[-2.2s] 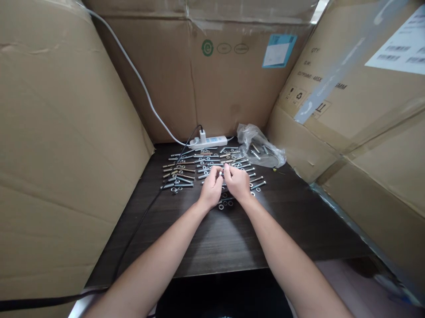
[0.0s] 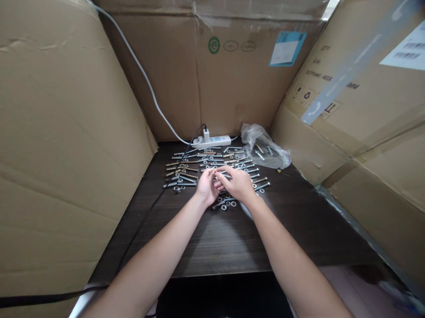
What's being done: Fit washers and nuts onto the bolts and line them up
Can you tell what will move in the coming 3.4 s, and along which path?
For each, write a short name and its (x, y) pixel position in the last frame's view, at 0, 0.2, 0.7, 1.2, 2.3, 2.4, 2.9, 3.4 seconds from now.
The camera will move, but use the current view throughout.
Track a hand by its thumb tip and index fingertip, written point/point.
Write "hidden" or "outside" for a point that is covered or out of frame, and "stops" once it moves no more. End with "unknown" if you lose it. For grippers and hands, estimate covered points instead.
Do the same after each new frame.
silver anchor bolt: (222, 176) (220, 177) (219, 173) (229, 169) (184, 200) (182, 201) (181, 191) (185, 193)
left hand: (215, 167)/(218, 173) (220, 169)/(220, 173) (219, 168)/(221, 173) (231, 176)/(229, 181) (166, 203)/(163, 208) (165, 202)/(164, 204) (164, 197)/(165, 195) (166, 201)/(171, 202)
right hand: (218, 175)/(216, 172) (223, 170)/(219, 169) (221, 175)/(215, 168) (232, 166)/(225, 162) (192, 202)/(184, 197) (190, 202)/(181, 197) (187, 191)/(183, 190) (193, 178)/(192, 179)

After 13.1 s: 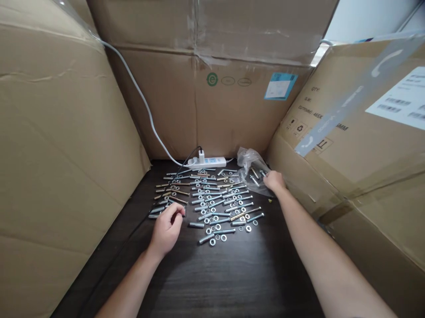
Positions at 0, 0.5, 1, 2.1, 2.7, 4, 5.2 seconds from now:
silver anchor bolt: hidden (242, 186) (223, 208) (221, 215) (221, 216) stops
steel hex nut: hidden hidden (215, 208) (213, 214) (214, 215) stops
left hand: (181, 214)/(184, 217) (198, 204)/(202, 202) (212, 211)/(216, 206) (212, 218)/(216, 217) (213, 218)/(213, 223) (215, 219)/(213, 226) (213, 217)/(217, 218)
right hand: (266, 179)/(265, 179) (245, 189)/(242, 187) (225, 211)/(221, 207) (218, 220)/(216, 215) (219, 221)/(216, 218) stops

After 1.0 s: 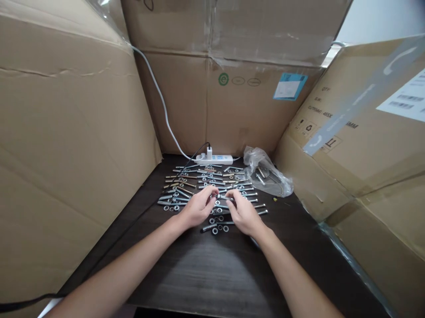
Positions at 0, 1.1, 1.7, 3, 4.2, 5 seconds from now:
silver anchor bolt: (226, 198) (224, 204) (224, 205) stops
left hand: (216, 199)/(219, 196) (215, 205)/(219, 206) (217, 206)/(216, 211) (218, 206)/(216, 214) (216, 205)/(220, 207) (217, 207)/(220, 209)
right hand: (228, 201)/(225, 198) (221, 208)/(219, 204) (222, 209)/(220, 207) stops

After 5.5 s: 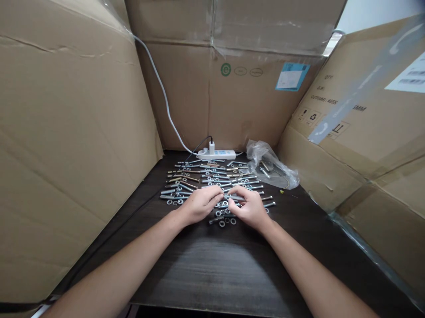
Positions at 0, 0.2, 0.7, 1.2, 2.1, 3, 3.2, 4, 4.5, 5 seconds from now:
steel flat washer: hidden hidden hidden hidden hidden hidden hidden hidden (228, 194) (219, 197)
left hand: (224, 196)/(224, 201) (223, 195)/(226, 195) (222, 194)/(223, 197) (222, 197)/(225, 201) (223, 197)/(222, 205) (222, 197)/(225, 200) (221, 198)/(225, 202) (226, 195)/(217, 207) (223, 190)/(222, 196) (222, 191)/(221, 201)
right hand: (231, 201)/(228, 199) (231, 201)/(228, 198) (230, 201)/(228, 198) (231, 201)/(230, 200) (230, 202)/(229, 200) (230, 202)/(228, 200) (229, 203)/(227, 200) (228, 204)/(226, 201) (231, 200)/(230, 197) (226, 201)/(220, 194)

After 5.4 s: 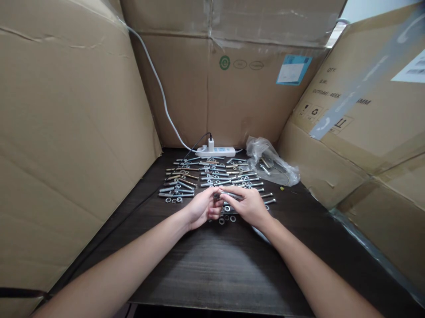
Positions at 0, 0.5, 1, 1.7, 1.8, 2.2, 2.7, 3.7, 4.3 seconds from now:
silver anchor bolt: (230, 195) (232, 195) (227, 194) (226, 202) (226, 202) (216, 204) (174, 208) (181, 202) (180, 203)
silver bolt sleeve: hidden hidden hidden hidden hidden (175, 201) (161, 208) (162, 203) hidden
steel flat washer: (217, 195) hidden hidden hidden hidden hidden hidden hidden (168, 215)
left hand: (220, 189)/(221, 199) (222, 191)/(218, 201) (225, 192)/(217, 201) (226, 199)/(220, 206) (224, 197)/(215, 205) (173, 206)/(168, 212) (157, 211)/(159, 210) (169, 219)/(174, 225) (162, 213)/(173, 210)
right hand: (224, 196)/(219, 190) (223, 194)/(231, 202) (227, 194)/(229, 202) (219, 201)/(225, 201) (219, 199)/(226, 201) (222, 204)/(217, 202) (181, 210)/(179, 208) (181, 198)/(183, 201) (180, 201)/(183, 203)

